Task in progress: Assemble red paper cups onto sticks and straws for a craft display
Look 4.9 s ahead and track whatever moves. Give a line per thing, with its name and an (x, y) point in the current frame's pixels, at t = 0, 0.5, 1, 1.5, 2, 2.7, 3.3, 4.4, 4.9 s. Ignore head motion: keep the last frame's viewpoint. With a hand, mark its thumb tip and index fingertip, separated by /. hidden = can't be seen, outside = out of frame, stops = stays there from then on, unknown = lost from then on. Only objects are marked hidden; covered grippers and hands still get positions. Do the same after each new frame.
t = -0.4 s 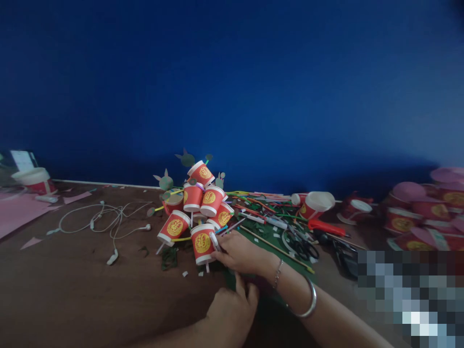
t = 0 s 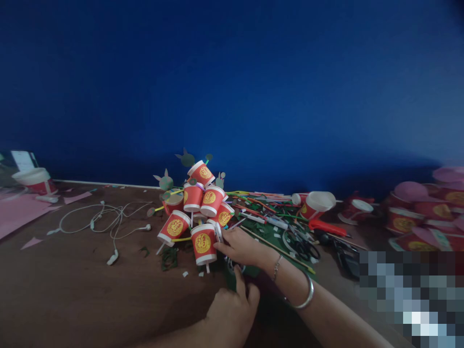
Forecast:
white marker pen: (219, 235) (225, 229) (240, 229) (253, 238) (260, 247) (268, 266) (269, 282) (273, 289) (271, 291)
right hand: (215, 244)/(221, 244) (221, 237)/(224, 237) (233, 234)/(233, 238) (244, 237)/(246, 243) (251, 243)/(251, 251) (257, 260)/(257, 268) (256, 275)/(258, 284) (260, 282)/(258, 288) (258, 286)/(256, 290)

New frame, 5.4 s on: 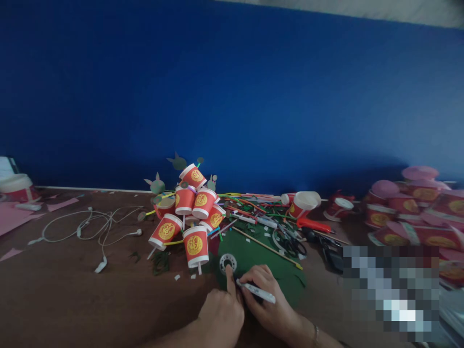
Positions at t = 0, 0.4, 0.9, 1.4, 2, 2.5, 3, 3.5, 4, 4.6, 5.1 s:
white marker pen: (257, 291) (259, 287) (266, 267) (209, 253) (199, 271) (201, 270) (200, 275) (200, 264) (213, 244) (261, 244) (247, 257)
left hand: (235, 306)/(236, 282) (235, 306)/(237, 283) (247, 314)/(237, 291) (261, 344)/(244, 291) (265, 345)/(245, 290) (267, 346)/(245, 292) (266, 345)/(244, 292) (265, 346)/(247, 289) (264, 346)/(241, 295) (249, 309)/(237, 294) (241, 309)/(239, 294)
right hand: (245, 286)/(241, 288) (247, 282)/(246, 287) (256, 262)/(255, 267) (207, 262)/(216, 266) (207, 276)/(209, 275) (211, 277)/(213, 276) (209, 281)/(209, 279) (205, 271)/(207, 269) (208, 255)/(216, 259) (253, 234)/(244, 238) (241, 270)/(235, 252)

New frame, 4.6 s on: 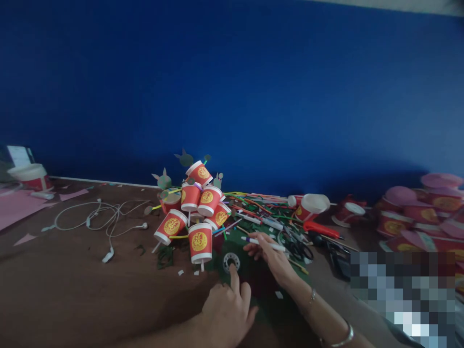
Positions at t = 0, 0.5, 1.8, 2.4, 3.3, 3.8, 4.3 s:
white marker pen: (266, 245) (251, 257) (258, 257) (258, 259) (259, 259) (263, 253) (265, 251)
round perforated metal ring: (231, 263) (234, 260) (246, 266) (245, 267) stops
left hand: (251, 309)/(240, 294) (243, 309)/(241, 294) (257, 317)/(251, 303) (255, 315)/(251, 310) (256, 319)/(251, 317) (250, 299)/(259, 273) (250, 298)/(256, 272)
right hand: (258, 235)/(249, 238) (245, 270)/(238, 251) (257, 277)/(247, 253) (258, 277)/(246, 254) (260, 279)/(246, 251) (263, 275)/(252, 243) (257, 265)/(252, 242)

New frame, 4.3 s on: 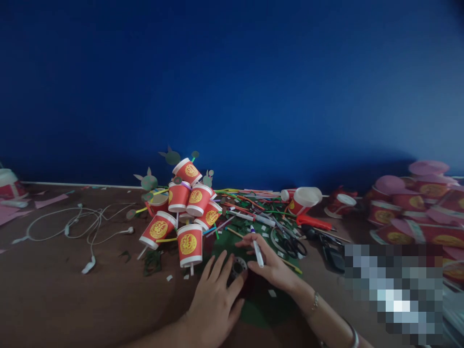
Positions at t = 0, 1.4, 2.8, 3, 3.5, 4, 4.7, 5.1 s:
white marker pen: (257, 249) (255, 255) (236, 276) (245, 275) (255, 265) (258, 243) (266, 241) (268, 240)
round perforated metal ring: (239, 269) (239, 269) hidden hidden (237, 271) (239, 268) (250, 268) (251, 263)
left hand: (243, 299)/(249, 272) (243, 305)/(246, 276) (244, 309)/(249, 275) (245, 311)/(249, 273) (245, 312)/(248, 272) (245, 308)/(246, 276) (243, 303)/(257, 277) (239, 289)/(249, 262)
right hand: (249, 265)/(244, 241) (246, 252)/(247, 264) (236, 274)/(231, 271) (238, 272)/(236, 277) (245, 264)/(241, 270) (254, 235)/(250, 245) (265, 235)/(260, 241) (266, 235)/(258, 237)

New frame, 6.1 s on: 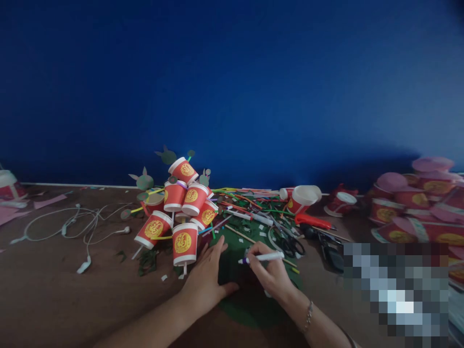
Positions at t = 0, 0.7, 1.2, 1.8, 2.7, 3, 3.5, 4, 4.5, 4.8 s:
white marker pen: (262, 258) (258, 256) (258, 256) (258, 257) (259, 257) (274, 248) (266, 248) stops
round perforated metal ring: hidden hidden hidden hidden hidden (253, 257) (249, 257) (245, 259) stops
left hand: (232, 288)/(224, 237) (232, 286)/(225, 237) (232, 286)/(226, 238) (232, 287)/(225, 239) (233, 288)/(225, 238) (233, 288)/(224, 238) (231, 284)/(224, 238) (230, 283)/(230, 244) (245, 274)/(241, 256) (241, 275)/(240, 258)
right hand: (250, 254)/(251, 263) (246, 255)/(246, 262) (246, 256)/(247, 262) (247, 256)/(249, 263) (249, 256)/(251, 264) (260, 242)/(255, 243) (259, 257)/(254, 239) stops

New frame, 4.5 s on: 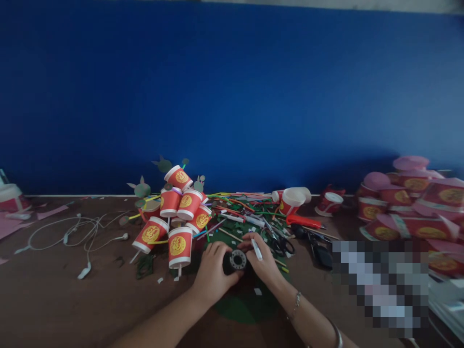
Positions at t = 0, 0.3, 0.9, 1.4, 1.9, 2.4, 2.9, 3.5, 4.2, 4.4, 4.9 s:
white marker pen: (256, 247) (255, 250) (255, 250) (261, 245) (255, 247) (251, 247) (242, 240) (232, 243) (244, 241) (240, 238) (230, 245)
right hand: (249, 255)/(244, 241) (248, 255)/(243, 242) (248, 255)/(243, 242) (254, 239)/(247, 235) (244, 244)/(248, 255) (241, 245)/(245, 256) (235, 242)/(239, 252) (229, 246)/(234, 253) (237, 242)/(240, 254) (235, 243)/(239, 255) (229, 249)/(233, 253)

